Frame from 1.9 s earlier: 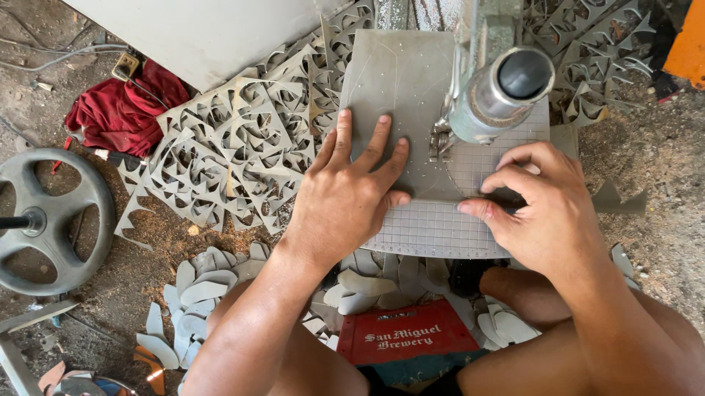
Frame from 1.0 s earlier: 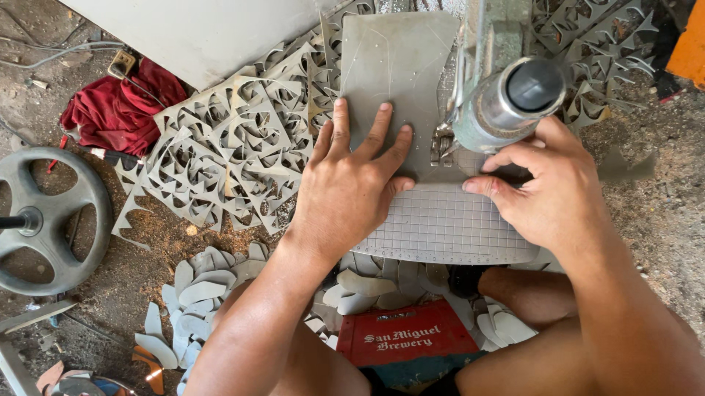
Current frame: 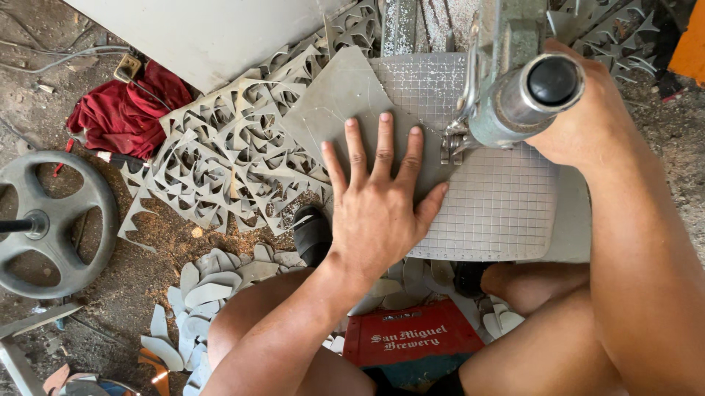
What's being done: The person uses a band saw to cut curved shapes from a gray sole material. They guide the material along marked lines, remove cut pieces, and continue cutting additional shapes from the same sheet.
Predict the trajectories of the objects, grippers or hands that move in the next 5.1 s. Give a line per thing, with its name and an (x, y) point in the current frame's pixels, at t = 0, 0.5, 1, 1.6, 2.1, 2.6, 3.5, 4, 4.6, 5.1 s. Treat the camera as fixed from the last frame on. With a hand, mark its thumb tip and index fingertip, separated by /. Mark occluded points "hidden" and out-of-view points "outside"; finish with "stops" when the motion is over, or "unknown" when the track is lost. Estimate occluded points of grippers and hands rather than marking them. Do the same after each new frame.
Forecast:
gray sheet of sole material: (363, 126) (359, 127) (352, 129) (363, 167) (439, 233) (445, 229) (455, 218) (459, 209) (456, 194) (453, 184)
left hand: (442, 187)/(416, 133) (448, 181)/(411, 123) (468, 188)/(412, 113) (473, 226)/(407, 131) (438, 369)/(444, 245) (463, 351)/(448, 241) (471, 308)/(454, 224) (463, 291)/(451, 213) (449, 253)/(431, 180) (456, 232)/(426, 157)
right hand: (502, 106)/(518, 79) (517, 107)/(512, 80) (500, 94)/(506, 90) (552, 44)/(558, 10) (473, 278)/(468, 219) (474, 280)/(471, 198) (483, 273)/(506, 217) (474, 258)/(493, 206) (461, 245)/(478, 194) (465, 228)/(475, 179)

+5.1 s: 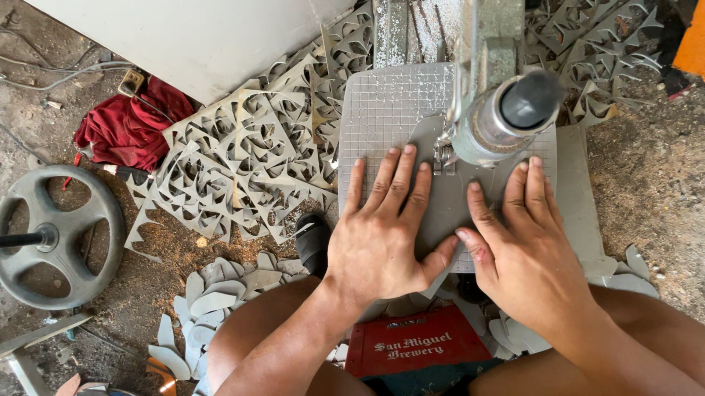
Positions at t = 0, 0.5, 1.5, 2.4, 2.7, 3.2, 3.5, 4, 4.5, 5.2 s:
gray sheet of sole material: (449, 192) (450, 185) (442, 182) (443, 165) (441, 154) (434, 136) (428, 128) (416, 115) (400, 110) (385, 114)
left hand: (453, 242)/(421, 166) (472, 221)/(419, 153) (409, 274)/(394, 190) (414, 245)/(403, 173) (416, 236)/(404, 164) (423, 221)/(407, 150) (430, 215)/(409, 144) (442, 203)/(409, 137) (438, 209)/(407, 139) (417, 191)/(398, 159)
right hand: (463, 237)/(472, 187) (485, 210)/(478, 162) (460, 279)/(481, 229) (478, 243)/(486, 212) (481, 232)/(490, 206) (482, 212)/(493, 185) (486, 198)/(499, 166) (490, 171)/(510, 132) (509, 110)/(530, 113) (510, 87)/(526, 84)

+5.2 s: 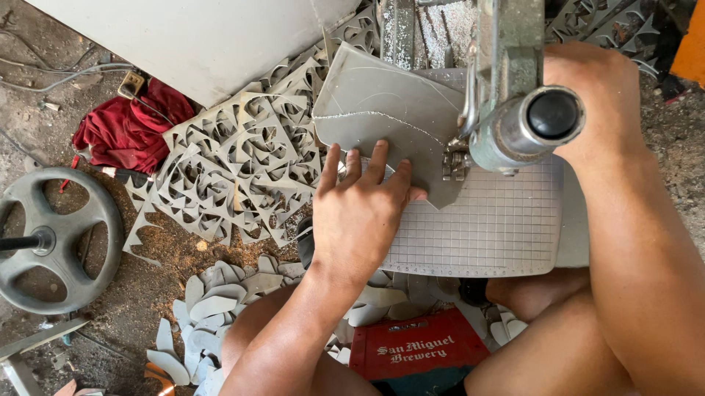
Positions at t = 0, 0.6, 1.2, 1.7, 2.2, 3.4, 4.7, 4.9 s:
gray sheet of sole material: (391, 119) (383, 130) (401, 150) (402, 164) (401, 156) (420, 74) (471, 191) (469, 184)
left hand: (424, 195)/(404, 163) (420, 195)/(389, 174) (397, 202)/(372, 137) (414, 213)/(372, 155) (417, 204)/(364, 149) (317, 127)/(316, 141) (425, 245)/(428, 220) (430, 241)/(427, 220)
right hand: (514, 92)/(531, 90) (508, 54)/(511, 70) (485, 82)/(499, 84) (470, 220)/(472, 173) (466, 204)/(470, 163) (487, 158)/(481, 139) (466, 246)/(481, 176) (467, 242)/(483, 174)

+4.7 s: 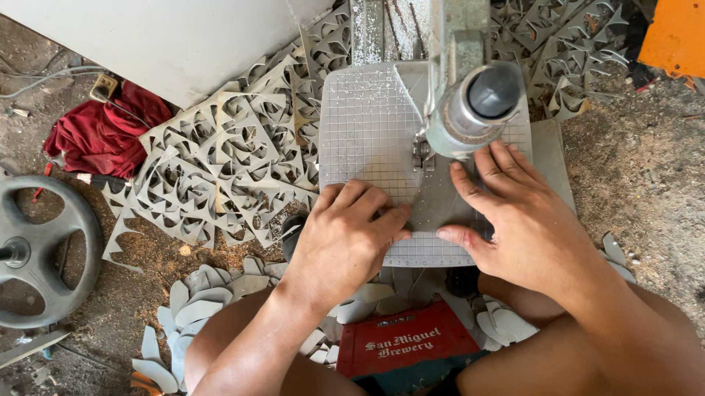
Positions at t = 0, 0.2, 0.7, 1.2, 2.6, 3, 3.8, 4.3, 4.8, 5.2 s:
gray sheet of sole material: (446, 181) (444, 175) (442, 165) (439, 157) (458, 165) (453, 162) (465, 164) (463, 160) (465, 161) (473, 159)
left hand: (403, 237)/(404, 212) (407, 233)/(404, 212) (405, 224)/(405, 200) (404, 204)/(408, 185) (393, 158)/(372, 101) (393, 142)/(368, 86) (406, 157)/(388, 95) (406, 165)/(395, 125) (407, 157)/(398, 121) (408, 156)/(399, 125)
right hand: (444, 237)/(457, 166) (445, 233)/(458, 164) (441, 226)/(458, 163) (442, 209)/(455, 152) (461, 189)/(486, 157) (448, 185)/(469, 121) (448, 192)/(464, 129) (445, 188)/(460, 120) (443, 188)/(458, 131) (433, 185)/(461, 134)

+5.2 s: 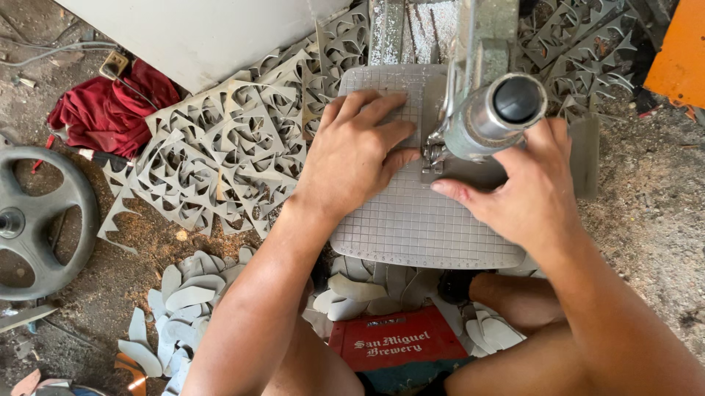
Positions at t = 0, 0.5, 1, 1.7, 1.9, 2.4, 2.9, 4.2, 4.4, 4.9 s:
gray sheet of sole material: (479, 167) (466, 194) (443, 203) (493, 181) (487, 188) (465, 208) (445, 209) (457, 207) (456, 201) (458, 191)
left hand: (415, 159)/(409, 127) (412, 190)/(411, 174) (401, 174)/(411, 154) (413, 204)/(409, 195) (414, 197)/(408, 189) (405, 194)/(402, 170) (404, 195)/(402, 163) (412, 198)/(409, 151) (412, 192)/(409, 145) (411, 175)/(412, 128)
right hand: (437, 189)/(469, 141) (435, 218)/(473, 170) (415, 244)/(455, 191) (469, 211)/(466, 188) (466, 215)/(461, 194) (451, 246)/(435, 213) (429, 256)/(418, 214) (457, 231)/(465, 201) (459, 224)/(465, 195) (456, 209)/(466, 177)

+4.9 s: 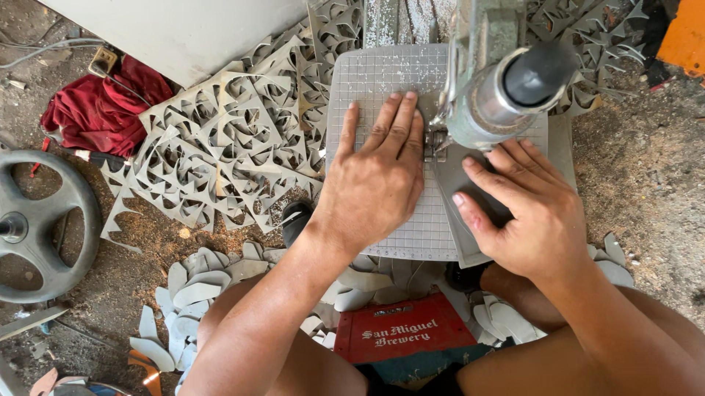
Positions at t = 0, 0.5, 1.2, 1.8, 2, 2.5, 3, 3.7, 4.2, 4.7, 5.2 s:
gray sheet of sole material: (463, 178) (462, 165) (455, 159) (447, 163) (444, 160) (445, 151) (443, 149) (466, 157) (469, 148) (469, 150) (466, 156)
left hand: (412, 164)/(412, 114) (413, 148)/(416, 98) (413, 133)/(419, 84) (433, 236)/(428, 194) (434, 231)/(426, 202) (432, 213)/(428, 185) (434, 203)/(428, 179) (429, 184)/(416, 170) (427, 173)/(419, 148) (422, 166)/(412, 129) (418, 151)/(404, 108)
right hand: (460, 197)/(470, 163) (457, 180)/(470, 150) (452, 170)/(466, 141) (462, 163)/(482, 107) (463, 166)/(483, 109) (463, 159)/(480, 109) (461, 147)/(465, 103) (456, 195)/(472, 131) (448, 181)/(460, 120) (482, 207)/(478, 118) (468, 199)/(477, 88)

